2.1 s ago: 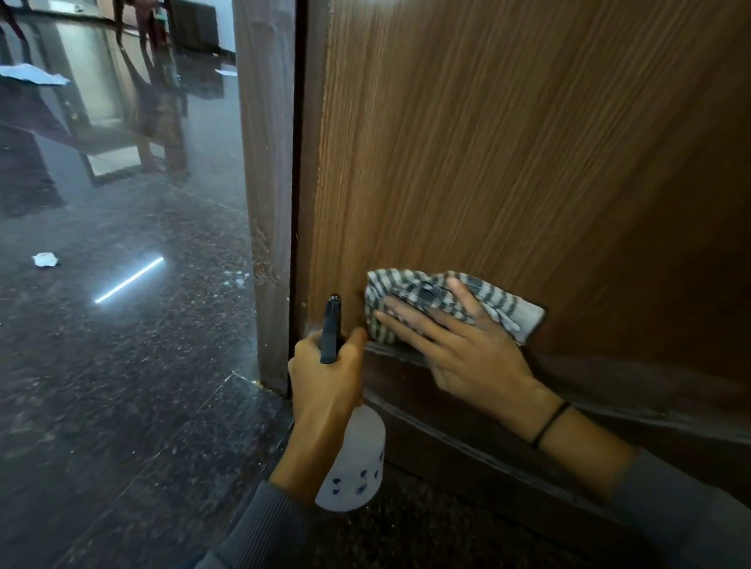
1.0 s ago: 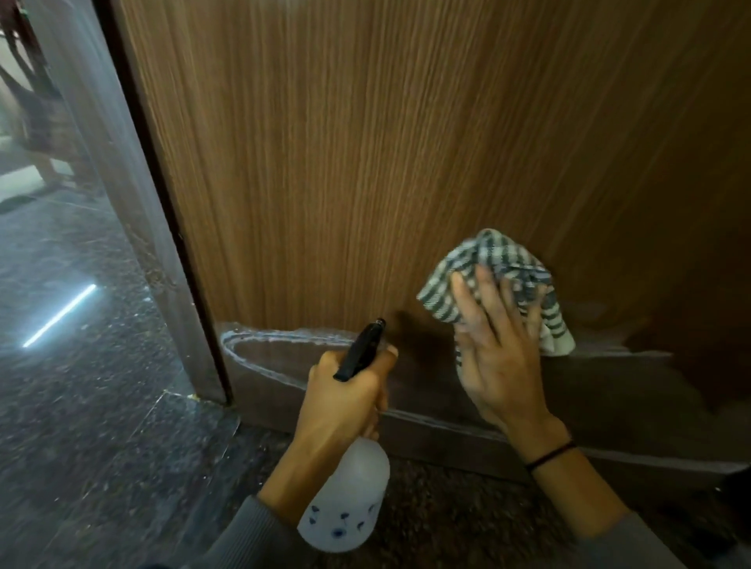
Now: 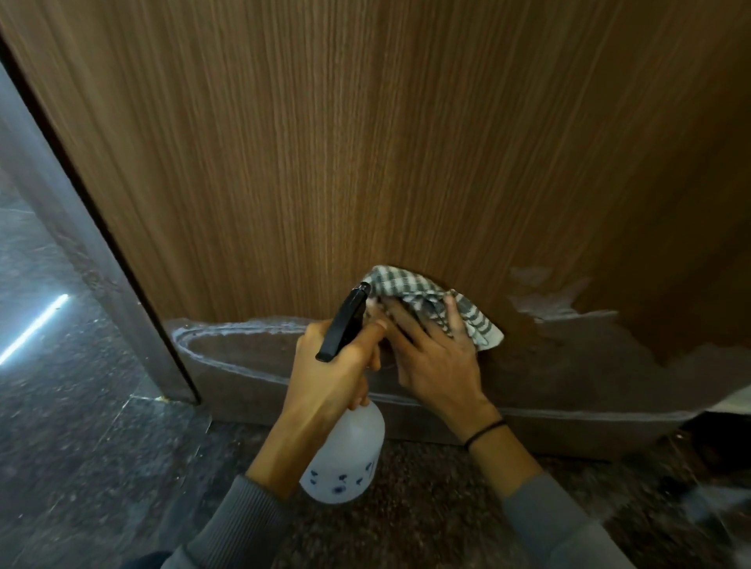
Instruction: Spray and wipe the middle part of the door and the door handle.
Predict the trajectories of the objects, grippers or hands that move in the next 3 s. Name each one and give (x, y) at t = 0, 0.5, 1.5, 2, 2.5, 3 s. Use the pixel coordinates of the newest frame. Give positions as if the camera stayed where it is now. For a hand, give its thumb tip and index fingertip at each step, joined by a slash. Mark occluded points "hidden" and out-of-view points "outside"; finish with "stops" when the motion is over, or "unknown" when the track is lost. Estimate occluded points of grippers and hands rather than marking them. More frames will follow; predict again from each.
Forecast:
white spray bottle with black trigger: (349, 432) (433, 446) (432, 416) (430, 424) (484, 436) (555, 455)
checkered cloth: (428, 305) (555, 348) (681, 327) (583, 337) (548, 335) (635, 354)
left hand: (377, 319)/(369, 357) (494, 355)/(471, 381) (459, 305)/(459, 343) (464, 318)/(461, 353) (533, 337)/(517, 373) (619, 368)/(600, 399)
right hand: (397, 339)/(376, 298) (525, 372)/(562, 330) (673, 317)/(733, 324) (544, 351)/(580, 319) (505, 370)/(527, 331) (556, 376)/(622, 346)

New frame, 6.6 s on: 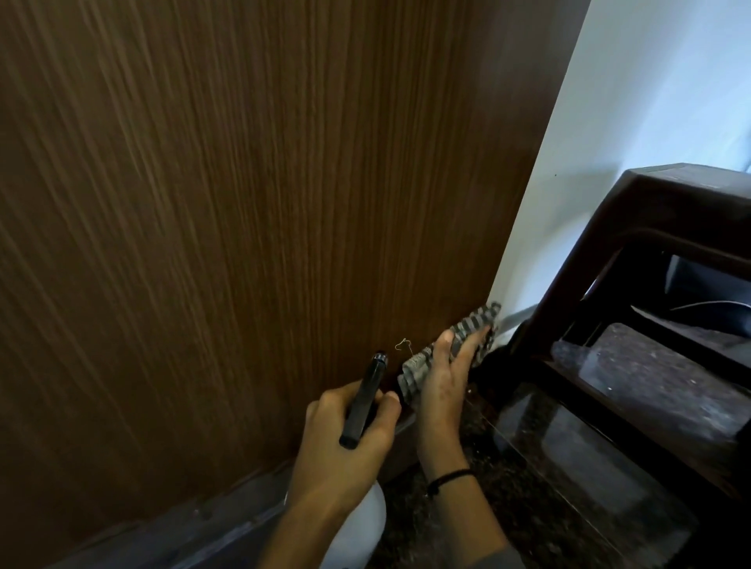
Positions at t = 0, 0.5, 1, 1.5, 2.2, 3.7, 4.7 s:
white spray bottle with black trigger: (361, 514) (360, 557) outside outside (318, 567) outside outside
checkered cloth: (449, 350) (459, 437) (435, 357) (415, 453) (464, 348) (375, 477) (328, 513)
left hand: (394, 394)/(387, 426) (421, 443)/(406, 474) (382, 445)/(380, 482) (379, 441)/(367, 485) (363, 436)/(358, 472) (319, 475)/(308, 518) (246, 499)/(241, 554)
right hand: (451, 330)/(485, 322) (461, 433)/(484, 417) (421, 363)/(460, 344) (428, 427)/(430, 432) (476, 341)/(484, 323) (390, 482)/(390, 465) (344, 478)/(344, 486)

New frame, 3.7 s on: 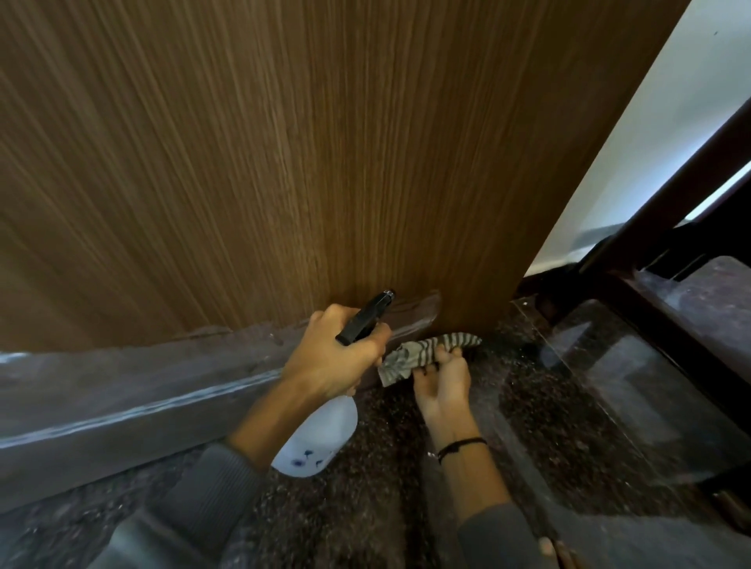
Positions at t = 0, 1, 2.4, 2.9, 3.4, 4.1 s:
white spray bottle with black trigger: (324, 422) (259, 448) (319, 410) (341, 403) (315, 409) (277, 443)
checkered cloth: (425, 353) (380, 373) hidden hidden (459, 347) (445, 285)
left hand: (383, 325)/(370, 356) (321, 327)/(316, 365) (368, 301)/(364, 333) (385, 296)/(381, 328) (360, 305)/(359, 338) (326, 330)/(325, 366)
right hand: (439, 358)/(440, 347) (398, 346)/(395, 357) unknown

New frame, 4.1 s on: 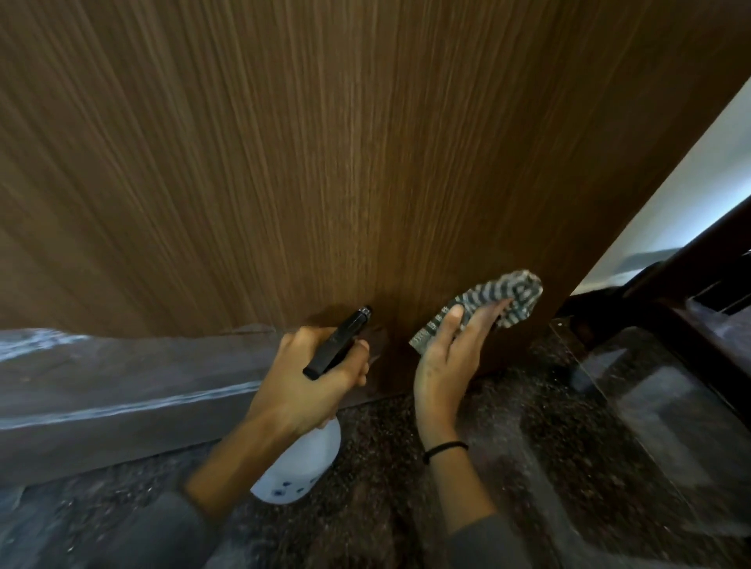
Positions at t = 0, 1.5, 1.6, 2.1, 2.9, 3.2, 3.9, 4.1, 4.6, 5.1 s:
white spray bottle with black trigger: (305, 451) outside outside outside outside outside (51, 553) (49, 554) (98, 538) (212, 498)
checkered cloth: (483, 303) (216, 287) (152, 285) (55, 296) outside (20, 352) (151, 335) (199, 328) (208, 336) (311, 322)
left hand: (361, 339)/(357, 376) (97, 409)/(117, 450) (56, 424)/(78, 459) outside outside outside outside/(0, 428) outside (39, 400)/(63, 415) (173, 359)/(192, 376)
right hand: (460, 310)/(505, 301) (211, 340)/(220, 272) (154, 351)/(148, 278) (73, 359)/(24, 297) outside (82, 387)/outside (194, 366)/(89, 378) (236, 358)/(139, 361) (239, 361)/(164, 364) (330, 350)/(264, 346)

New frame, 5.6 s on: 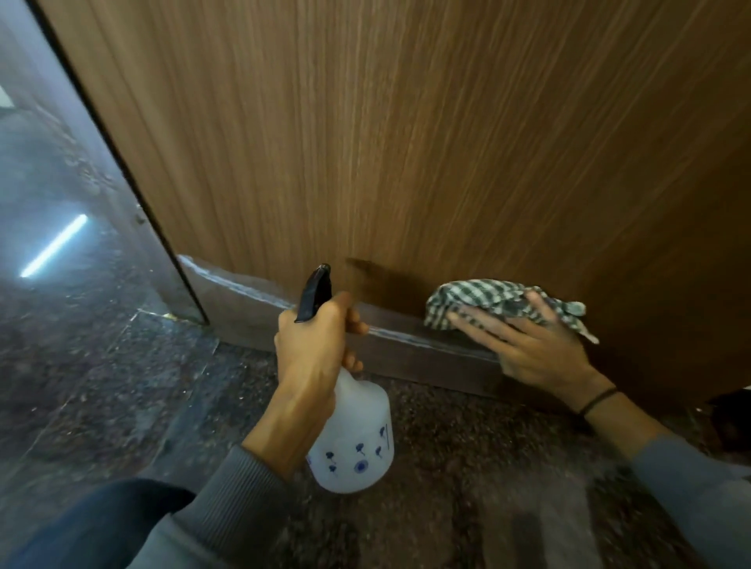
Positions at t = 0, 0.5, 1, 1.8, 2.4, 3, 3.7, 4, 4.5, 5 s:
white spray bottle with black trigger: (352, 413) (302, 415) (280, 402) (230, 445) (171, 419) (196, 413) (207, 399) (261, 374) (240, 378) (271, 386)
checkered cloth: (507, 304) (284, 239) (307, 263) (233, 228) (226, 282) (300, 336) (268, 320) (297, 267) (320, 342) (352, 343)
left hand: (344, 300)/(353, 319) (283, 294)/(300, 314) (257, 299)/(269, 318) (218, 340)/(223, 352) (116, 316)/(121, 324) (148, 309)/(156, 316) (159, 300)/(168, 309) (208, 274)/(219, 287) (191, 278)/(200, 287) (242, 283)/(246, 292)
right hand: (506, 326)/(460, 305) (281, 280)/(259, 257) (316, 297)/(263, 270) (256, 276)/(196, 232) (244, 317)/(200, 290) (330, 381)/(300, 363) (266, 358)/(236, 336) (282, 321)/(252, 274) (333, 385)/(302, 351) (362, 386)/(328, 361)

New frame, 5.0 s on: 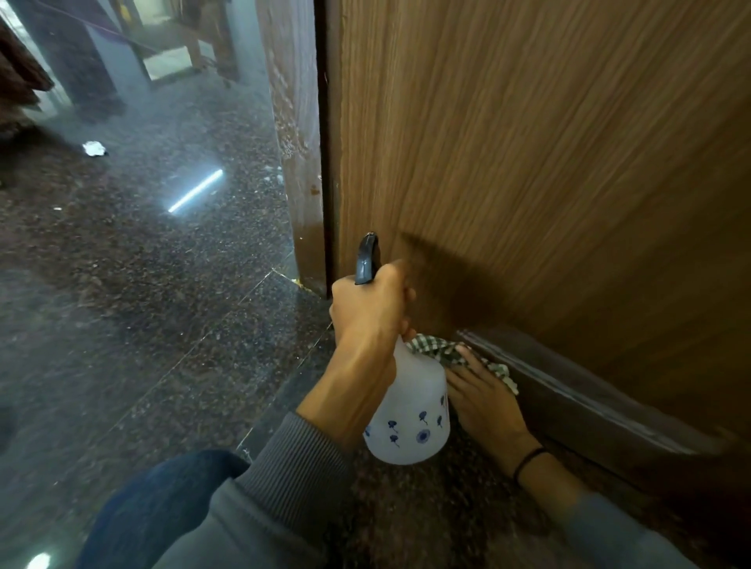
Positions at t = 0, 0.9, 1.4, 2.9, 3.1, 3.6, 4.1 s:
white spray bottle with black trigger: (407, 388) (428, 394) (450, 415) (457, 477) (444, 466) (431, 446) (492, 468)
checkered cloth: (460, 357) (498, 389) (492, 387) outside (663, 335) (587, 448) (563, 441)
left hand: (400, 273)/(405, 284) (425, 274)/(428, 286) (467, 295)/(470, 313) (538, 399)/(506, 395) (526, 382)/(507, 398) (511, 352)/(493, 368) (584, 387)/(567, 406)
right hand: (460, 405)/(431, 368) (518, 442)/(479, 393) (491, 427)/(468, 389) (727, 420)/(721, 364) (614, 370)/(623, 317) (592, 484)/(554, 428) (585, 504)/(545, 445)

